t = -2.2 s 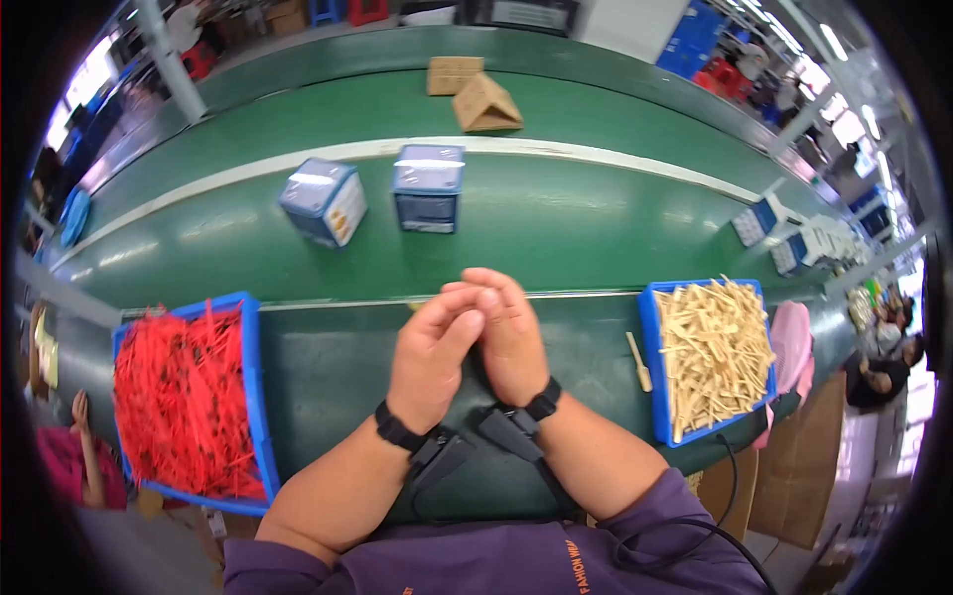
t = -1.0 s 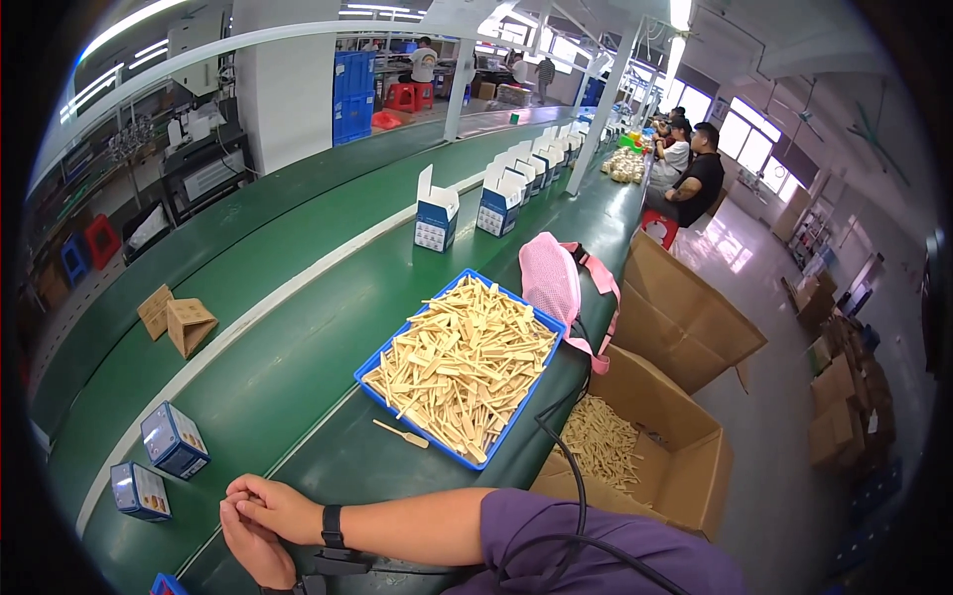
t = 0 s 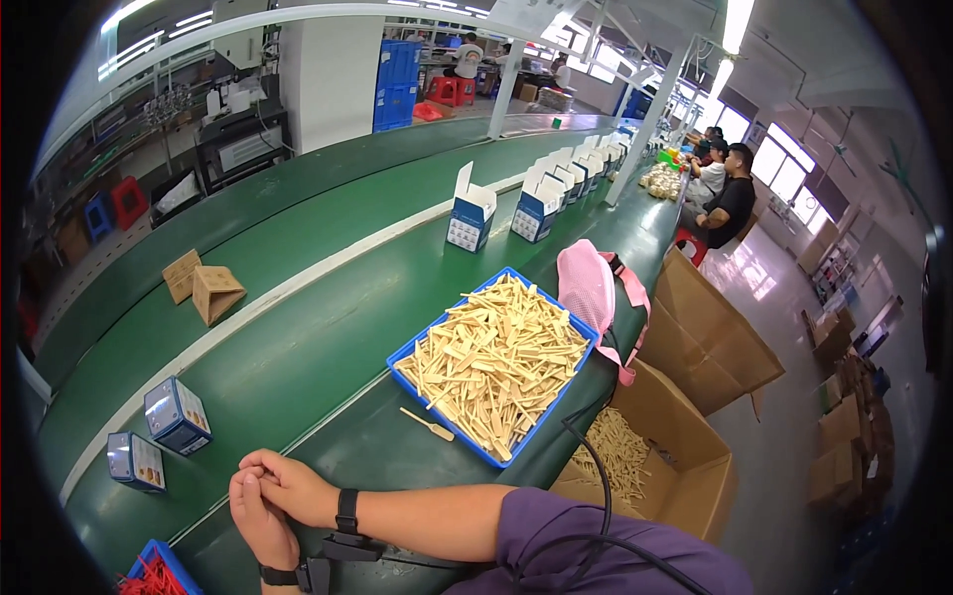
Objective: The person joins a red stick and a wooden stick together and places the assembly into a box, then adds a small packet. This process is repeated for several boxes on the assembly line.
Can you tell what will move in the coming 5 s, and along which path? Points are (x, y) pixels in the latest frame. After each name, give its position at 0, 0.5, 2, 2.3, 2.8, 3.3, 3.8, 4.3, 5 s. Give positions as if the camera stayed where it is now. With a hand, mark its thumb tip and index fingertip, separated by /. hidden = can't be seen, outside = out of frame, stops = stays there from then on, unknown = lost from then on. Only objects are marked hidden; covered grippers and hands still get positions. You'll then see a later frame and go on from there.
thin red stick: hidden hidden hidden hidden hidden hidden (204, 535) (274, 487) hidden
small wooden spatula stick: hidden hidden hidden hidden hidden (311, 441) (303, 505) (311, 489) (321, 468)
left hand: (244, 473)/(259, 470) (245, 471)/(257, 467) outside/(150, 573) (170, 594)/(167, 591) outside/(167, 594) (165, 592)/(163, 588) (197, 568)/(194, 559) (268, 490)/(264, 484) (289, 493)/(282, 485)
right hand: (254, 478)/(244, 464) (251, 474)/(242, 462) (436, 363)/(428, 354) (431, 361)/(427, 355) (428, 324)/(429, 319) (305, 428)/(300, 412) (291, 478)/(283, 473) (286, 485)/(279, 476) (307, 433)/(301, 444)

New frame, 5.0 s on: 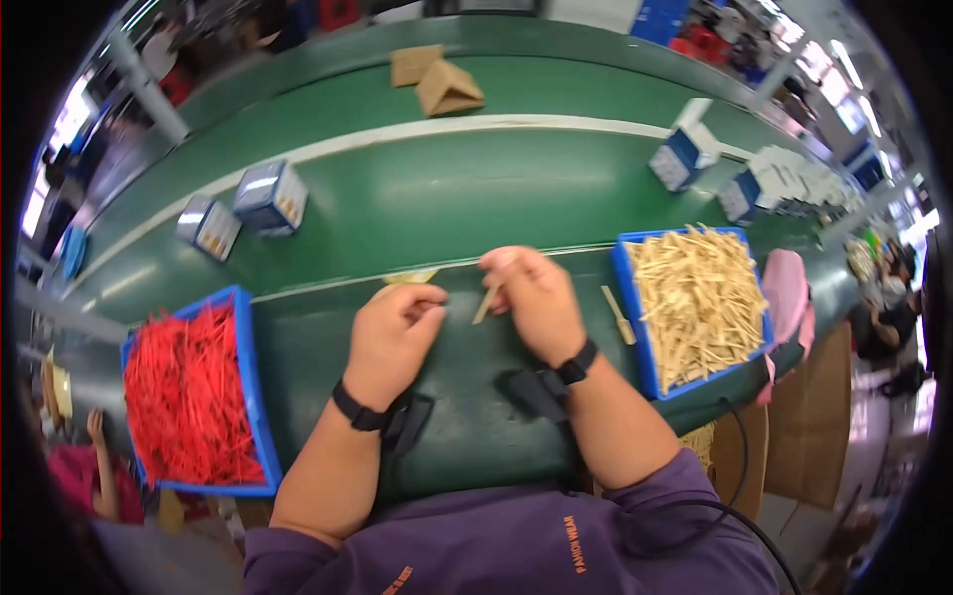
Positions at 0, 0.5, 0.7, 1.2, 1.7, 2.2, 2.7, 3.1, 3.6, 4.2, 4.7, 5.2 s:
open blue and white box: (682, 155) (682, 155) (682, 155) (682, 155) (682, 155) (682, 155) (682, 155) (682, 155) (682, 155) (616, 155) (607, 167) (604, 168)
thin red stick: hidden hidden hidden hidden hidden hidden hidden hidden (562, 210) (593, 165) (610, 141) hidden
small wooden spatula stick: (487, 300) (487, 304) (484, 308) hidden hidden hidden hidden hidden (569, 207) (597, 167) (612, 146) hidden
left hand: (434, 309)/(432, 297) (405, 341)/(397, 335) (402, 345)/(394, 342) (431, 324)/(425, 325) (426, 305)/(424, 306) (425, 294)/(431, 296) (423, 306)/(431, 312) (426, 306)/(436, 308) (421, 283)/(432, 287) (435, 284)/(441, 288) stops
right hand: (497, 259)/(480, 267) (494, 260)/(477, 269) (489, 266)/(474, 275) (453, 297)/(438, 302) (438, 295)/(428, 297) (444, 285)/(443, 292) (442, 291)/(440, 298) (447, 293)/(448, 297) (601, 207)/(596, 209) (644, 136)/(650, 143) (620, 129)/(627, 135) (612, 157)/(619, 163)

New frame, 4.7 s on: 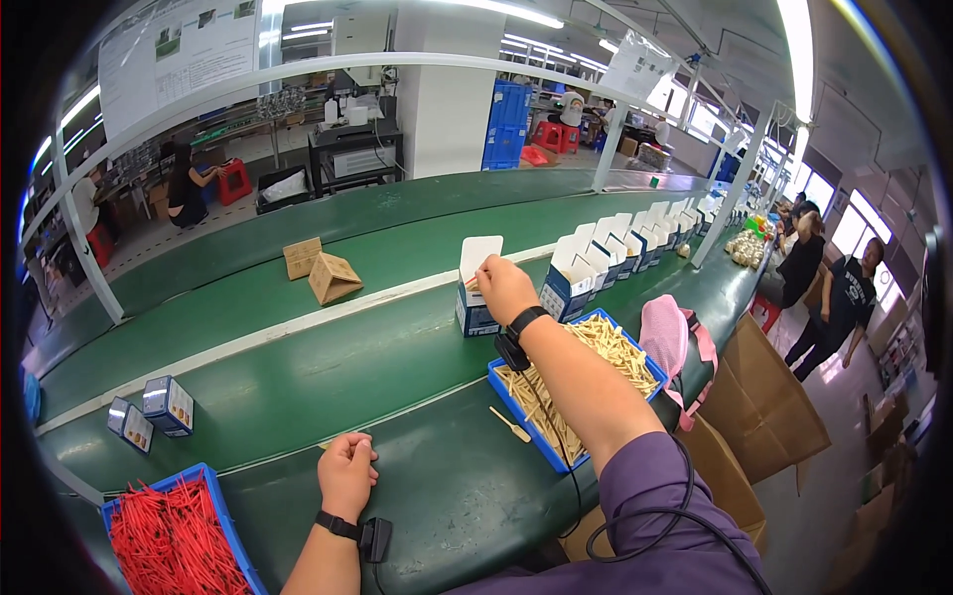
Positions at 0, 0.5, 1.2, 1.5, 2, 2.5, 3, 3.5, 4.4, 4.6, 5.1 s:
open blue and white box: (475, 305) (473, 307) (466, 308) (460, 307) (445, 319) (425, 332) stops
thin red stick: hidden hidden hidden hidden hidden hidden hidden hidden (224, 495) (332, 465) (373, 474)
small wooden spatula stick: hidden hidden hidden hidden hidden hidden hidden hidden (367, 485) (370, 477) (384, 464)
left hand: (363, 439)/(369, 440) (358, 440)/(363, 440) (350, 439)/(356, 438) (349, 438)/(354, 438) (355, 439)/(360, 438) (357, 446)/(361, 442) (201, 545)/(196, 531) (211, 563)/(193, 549) (208, 518)/(206, 512) (306, 482)/(306, 472) (363, 480)/(367, 473)
right hand: (476, 270)/(484, 271) (474, 296)/(481, 299) (459, 311)/(465, 316) (454, 313)/(459, 316) (445, 302)/(443, 298) (501, 413)/(507, 405) (518, 419)/(524, 421) (506, 422)/(515, 418) (359, 480)/(355, 475) (367, 471)/(362, 467) (374, 454)/(379, 455)

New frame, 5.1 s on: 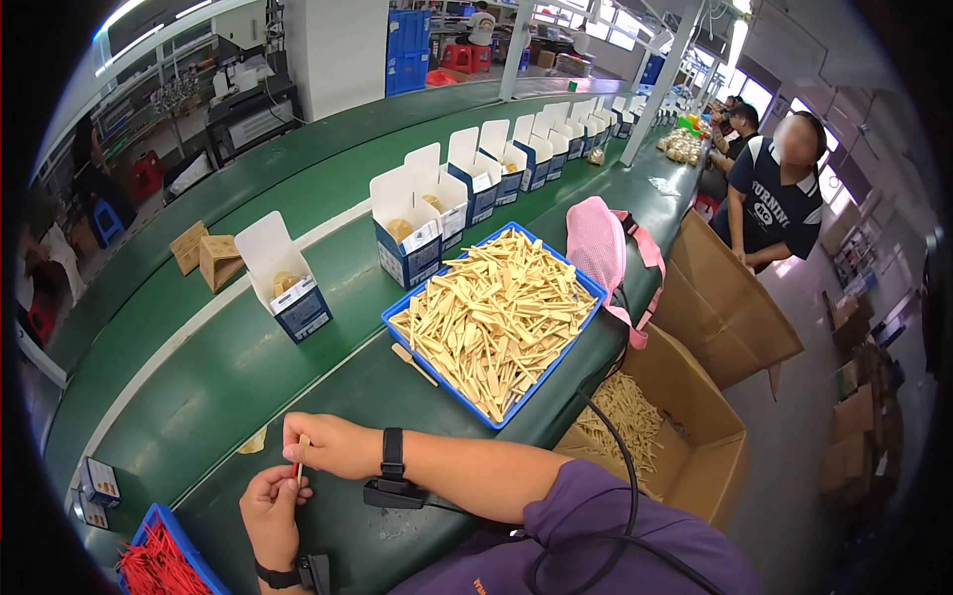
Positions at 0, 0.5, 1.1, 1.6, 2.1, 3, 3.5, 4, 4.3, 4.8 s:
open blue and white box: (407, 245) (407, 245) (407, 245) (407, 245) (407, 245) (407, 245) (407, 245) (407, 245) (355, 290) (355, 292)
thin red stick: (295, 470) (288, 464) (299, 470) (292, 468) (294, 462) (302, 436) (372, 234) (356, 279) hidden hidden
small wooden spatula stick: (301, 458) (295, 461) (300, 458) (298, 462) (298, 456) (306, 431) (377, 228) (360, 273) hidden hidden
left hand: (289, 478)/(292, 469) (287, 476)/(294, 472) (292, 476)/(299, 473) (290, 474)/(295, 471) (292, 465)/(297, 461) (295, 448)/(301, 445) (302, 458)/(307, 451) (307, 463)/(309, 455) (299, 466)/(302, 458) (297, 462)/(301, 455)
right hand: (287, 450)/(294, 449) (285, 442)/(287, 445) (288, 451)/(290, 453) (288, 452)/(290, 453) (290, 440)/(291, 442) (295, 416)/(297, 419) (383, 207)/(392, 205) (359, 266)/(365, 263) (356, 292)/(365, 291) (354, 303)/(367, 302)

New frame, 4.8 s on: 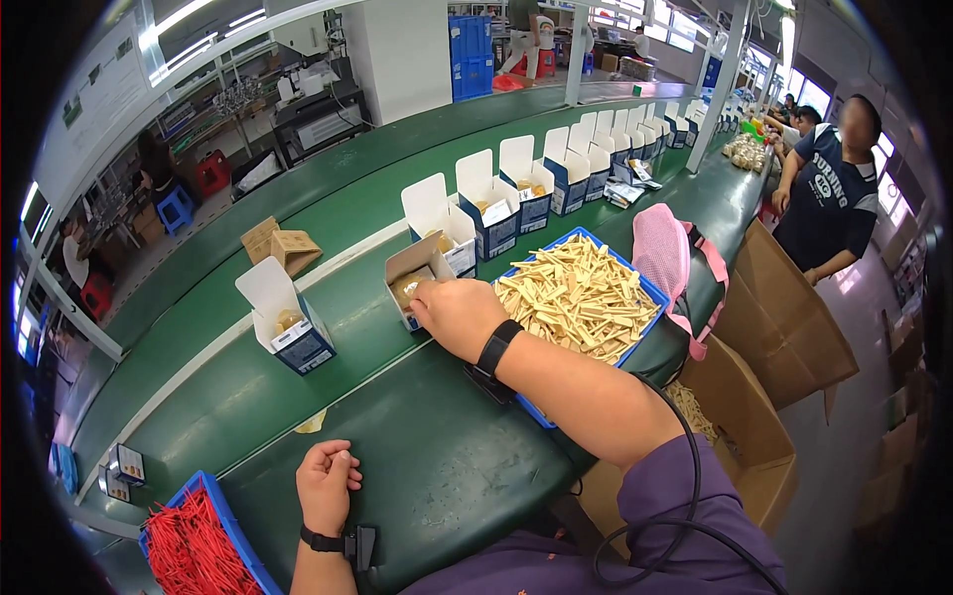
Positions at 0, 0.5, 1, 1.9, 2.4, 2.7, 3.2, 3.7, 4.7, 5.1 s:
small wooden spatula stick: hidden hidden hidden hidden hidden (549, 244) (574, 231) (508, 345) (448, 397) (444, 392)
left hand: (342, 451)/(347, 445) (349, 449)/(353, 441) (356, 443)/(359, 437) (326, 508)/(311, 482) (220, 553)/(212, 537) (220, 553)/(212, 541) (211, 546)/(204, 535) (189, 572)/(186, 567) (429, 414)/(436, 417) (430, 411)/(435, 410)
right hand: (413, 303)/(426, 303) (417, 307)/(427, 306) (411, 299)/(412, 303) (479, 309)/(477, 292) (558, 290)/(551, 271) (563, 276)/(553, 265) (583, 222)/(573, 208) (508, 317)/(490, 286) (431, 405)/(423, 401) (434, 390)/(424, 393)

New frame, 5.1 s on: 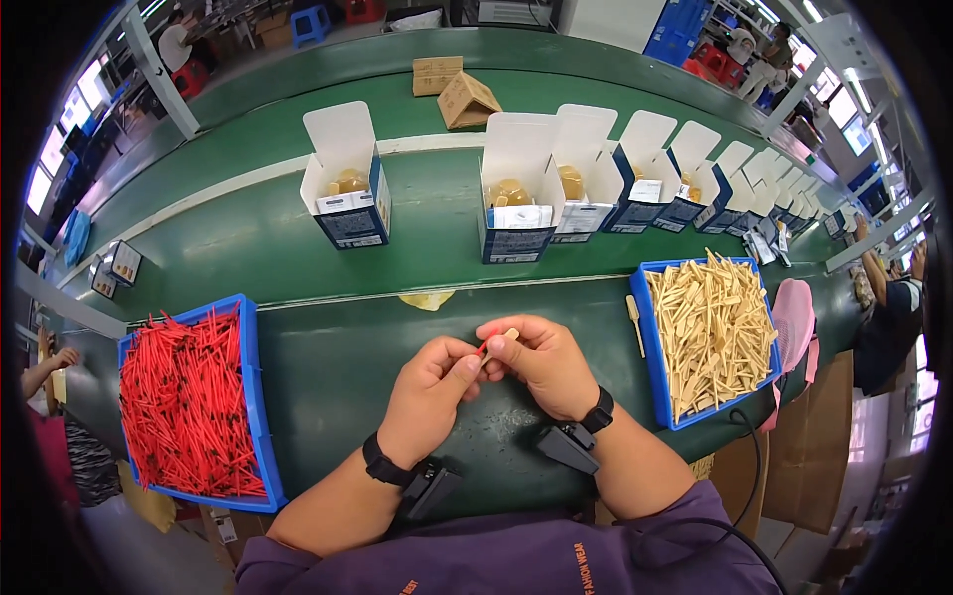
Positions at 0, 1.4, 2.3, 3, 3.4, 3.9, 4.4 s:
open blue and white box: (581, 195) (581, 195) (558, 204) (544, 197) (547, 203) (548, 206) (555, 196)
thin red stick: (482, 348) (583, 192) hidden hidden hidden hidden hidden
small wooden spatula stick: (500, 344) (588, 197) hidden hidden hidden hidden hidden
left hand: (473, 357)/(479, 356) (482, 349)/(481, 335) (492, 346)/(493, 334) (514, 344)/(513, 331) unknown
right hand: (491, 337)/(478, 332) (611, 190)/(610, 187) (535, 227)/(545, 232) (556, 215)/(550, 207) (561, 191)/(554, 187) (557, 201)/(550, 196) (559, 211)/(555, 192)

